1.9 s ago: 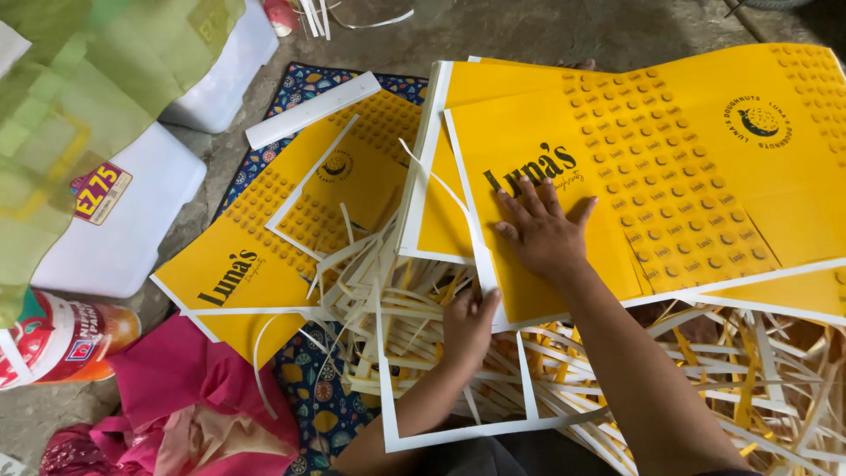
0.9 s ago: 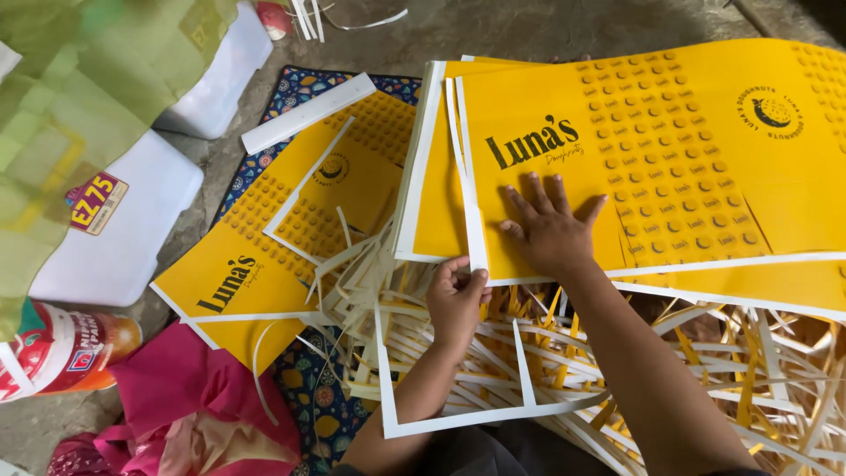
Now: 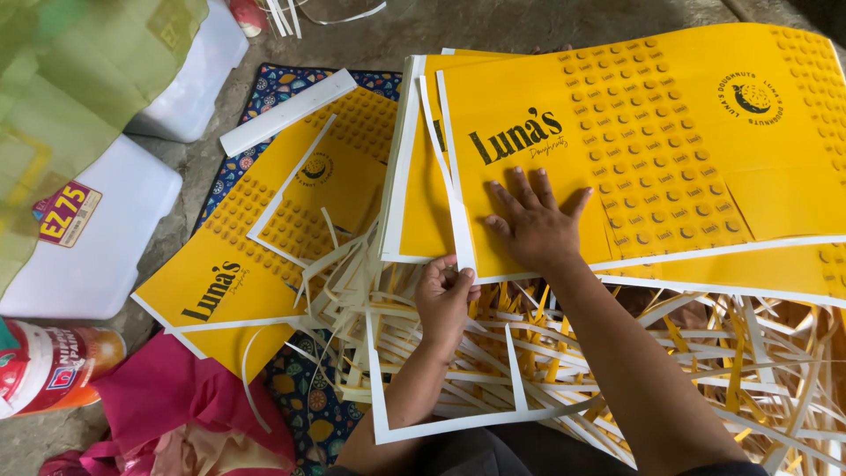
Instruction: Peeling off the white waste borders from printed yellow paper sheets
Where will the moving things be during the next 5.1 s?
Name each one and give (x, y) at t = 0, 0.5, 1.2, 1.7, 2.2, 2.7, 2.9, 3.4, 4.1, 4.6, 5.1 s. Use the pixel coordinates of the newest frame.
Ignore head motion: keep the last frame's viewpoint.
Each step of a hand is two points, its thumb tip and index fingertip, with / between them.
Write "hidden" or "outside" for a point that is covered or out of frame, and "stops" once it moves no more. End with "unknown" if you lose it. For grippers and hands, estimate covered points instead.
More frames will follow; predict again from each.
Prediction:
yellow Luna's printed sheet: (685, 145) (666, 136) (671, 136) (668, 135) (666, 133) (669, 137) (672, 134) (675, 137) (673, 136) (657, 174) (658, 182)
long white paper border: (465, 258) (468, 245) (467, 250) (466, 250) (465, 252) (467, 255) (467, 257) (472, 268) (477, 282) (435, 342) (489, 309)
angular white paper strip: (447, 424) (447, 424) (447, 424) (447, 424) (447, 424) (447, 424) (447, 424) (447, 424) (458, 448) (448, 408) (447, 413)
left hand: (467, 270)/(454, 259) (473, 258)/(456, 241) (469, 263)/(453, 247) (469, 262)/(453, 245) (466, 264)/(452, 248) (466, 269)/(452, 253) (469, 272)/(455, 255) (477, 286)/(468, 259) (489, 300)/(492, 271) (433, 353)/(447, 323) (301, 325)/(302, 305)
right hand: (485, 214)/(490, 183) (477, 217)/(476, 186) (475, 217)/(477, 193) (473, 218)/(475, 190) (475, 217)/(477, 190) (483, 218)/(486, 189) (490, 223)/(488, 192) (502, 220)/(495, 193) (502, 224)/(498, 207) (608, 294)/(582, 308) (576, 299)/(565, 314)

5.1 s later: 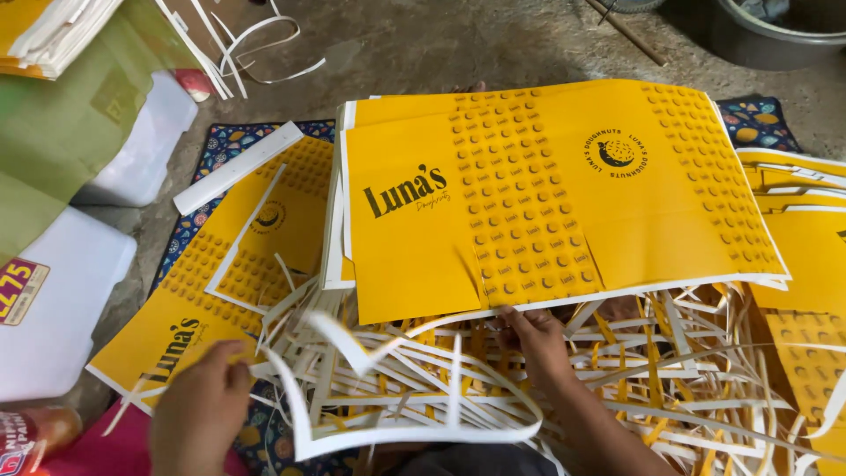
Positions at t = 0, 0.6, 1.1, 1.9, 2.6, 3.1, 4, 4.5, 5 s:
yellow Luna's printed sheet: (558, 192) (559, 194) (560, 195) (559, 233) (554, 235) (514, 225) (487, 215) (478, 201) (472, 201)
long white paper border: (430, 327) (533, 312) (534, 312) (562, 349) (566, 360) (585, 385) (635, 355) (621, 377) (617, 386)
angular white paper strip: (397, 434) (504, 365) (575, 342) (580, 362) (566, 387) (575, 393) (697, 271) (668, 258) (661, 266)
left hand: (240, 365)/(242, 347) (520, 238)/(507, 203) (517, 240)/(505, 202) (585, 237)/(575, 197) (579, 240)/(572, 205) (535, 235)/(521, 195) (626, 245)/(616, 200) (599, 244)/(597, 197) (584, 258)/(591, 212)
right hand: (507, 307)/(500, 322) (505, 314)/(502, 333) (518, 313)/(507, 329) (548, 340)/(533, 350) (549, 355)/(533, 366) (588, 383)/(547, 368) (721, 379)/(664, 369) (657, 387)/(642, 398) (667, 402)/(652, 407)

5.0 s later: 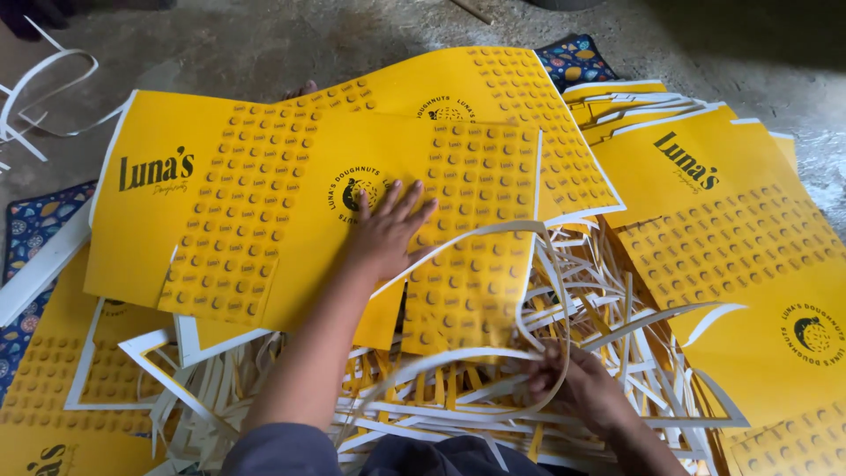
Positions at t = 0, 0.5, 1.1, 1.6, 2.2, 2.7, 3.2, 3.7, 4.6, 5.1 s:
long white paper border: (509, 353) (497, 387) (491, 389) (490, 392) (489, 397) (489, 395) (480, 400) (506, 299) (505, 305) (524, 303)
angular white paper strip: (518, 226) (496, 189) (499, 206) (502, 206) (511, 204) (506, 199) (500, 211) (542, 236) (541, 244) (551, 257)
left hand: (438, 246)/(435, 196) (428, 255)/(426, 212) (427, 263)/(430, 215) (428, 264)/(431, 215) (431, 262)/(432, 220) (432, 262)/(432, 221) (416, 275)/(426, 229) (435, 222)/(416, 179) stops
right hand: (551, 353)/(542, 362) (514, 305)/(511, 328) (508, 326)/(508, 339) (509, 330)/(508, 342) (512, 323)/(508, 341) (504, 324)/(507, 343) (519, 345)/(512, 346) (491, 310)/(491, 329) (488, 325)/(496, 343) (508, 329)/(505, 343)

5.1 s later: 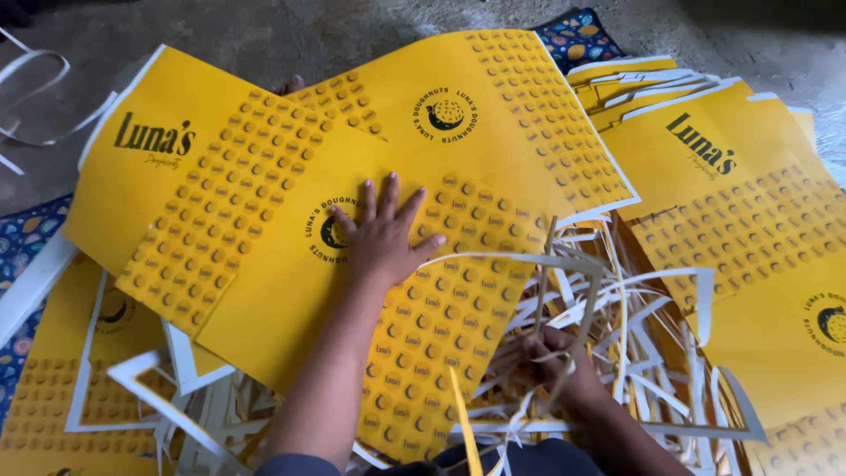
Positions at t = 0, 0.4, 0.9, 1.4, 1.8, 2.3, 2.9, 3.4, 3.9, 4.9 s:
yellow Luna's printed sheet: (296, 243) (293, 242) (292, 244) (303, 257) (304, 254) (309, 243) (646, 220) (755, 265) (765, 273) (765, 273)
left hand: (444, 233)/(422, 185) (441, 238)/(421, 191) (444, 234)/(422, 191) (420, 171)/(388, 147) (422, 379)/(410, 298) (371, 373)/(390, 332) (556, 345)/(590, 291) (555, 317)/(560, 268) (535, 309)/(533, 257) (453, 293)/(437, 248)
right hand: (523, 340)/(521, 353) (545, 293)/(535, 283) (580, 245)/(572, 257) (590, 438)/(537, 391) (544, 435)/(530, 419) (557, 321)/(569, 346) outside outside outside (716, 353)/(725, 331)

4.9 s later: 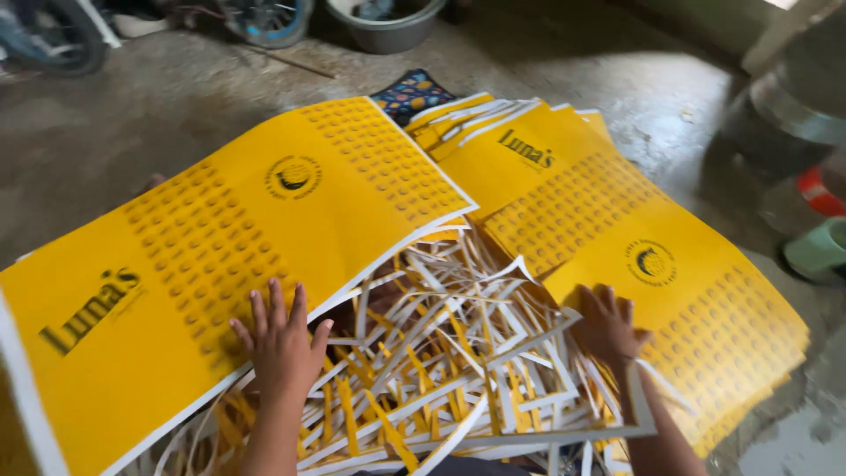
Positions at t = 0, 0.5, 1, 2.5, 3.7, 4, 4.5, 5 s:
yellow Luna's printed sheet: (245, 231) (245, 231) (251, 247) (271, 260) (309, 261) (325, 247) (319, 246) (316, 247)
long white paper border: (26, 390) (26, 390) (28, 407) (37, 462) (166, 450) (199, 426) (186, 428) (185, 431)
left hand: (327, 324)/(300, 287) (228, 401)/(179, 360) (193, 425)/(170, 386) (188, 470)/(182, 440) (56, 420)/outside (66, 373)/(73, 365) (55, 370)/(70, 368) (47, 377)/(68, 373)
right hand: (568, 312)/(574, 292) (384, 303)/(363, 287) (299, 333)/(283, 317) (358, 321)/(360, 315) (165, 386)/(142, 350) (164, 386)/(151, 351) (78, 399)/(60, 363) (84, 395)/(69, 361)

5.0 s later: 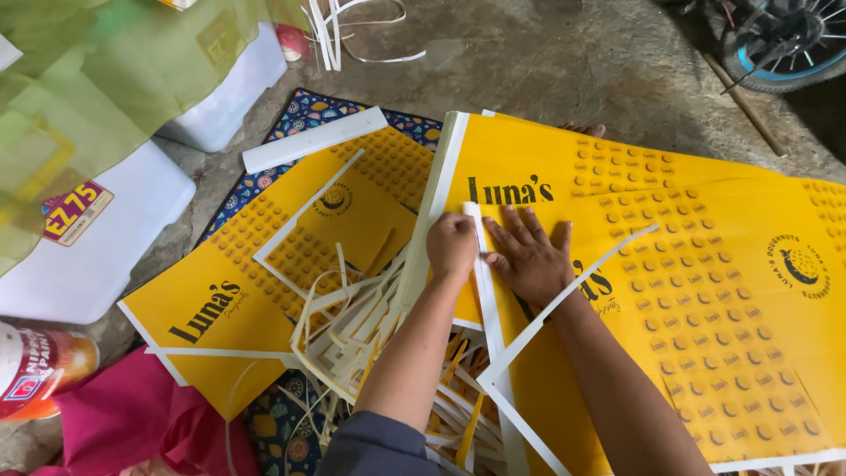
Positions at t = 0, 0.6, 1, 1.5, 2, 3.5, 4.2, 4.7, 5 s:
yellow Luna's printed sheet: (714, 317) (723, 331) (732, 341) (732, 341) (734, 338) (738, 273) (737, 280) stops
long white paper border: (494, 337) (493, 342) (494, 346) (495, 340) (494, 332) (490, 272) (501, 290) stops
left hand: (470, 217)/(472, 223) (468, 303)/(466, 315) (492, 334)/(485, 343) (489, 325)/(490, 330) (483, 331)/(477, 337) (485, 279)/(484, 282) (497, 341)/(482, 304) (495, 341)/(485, 308) (497, 336)/(488, 308)
right hand: (485, 254)/(488, 220) (538, 267)/(534, 245) (521, 336)/(522, 295) (523, 335)/(525, 295) (525, 322)/(526, 288) (531, 270)/(535, 241) (530, 273)/(536, 244) (529, 271)/(536, 243) (522, 308)/(530, 268)

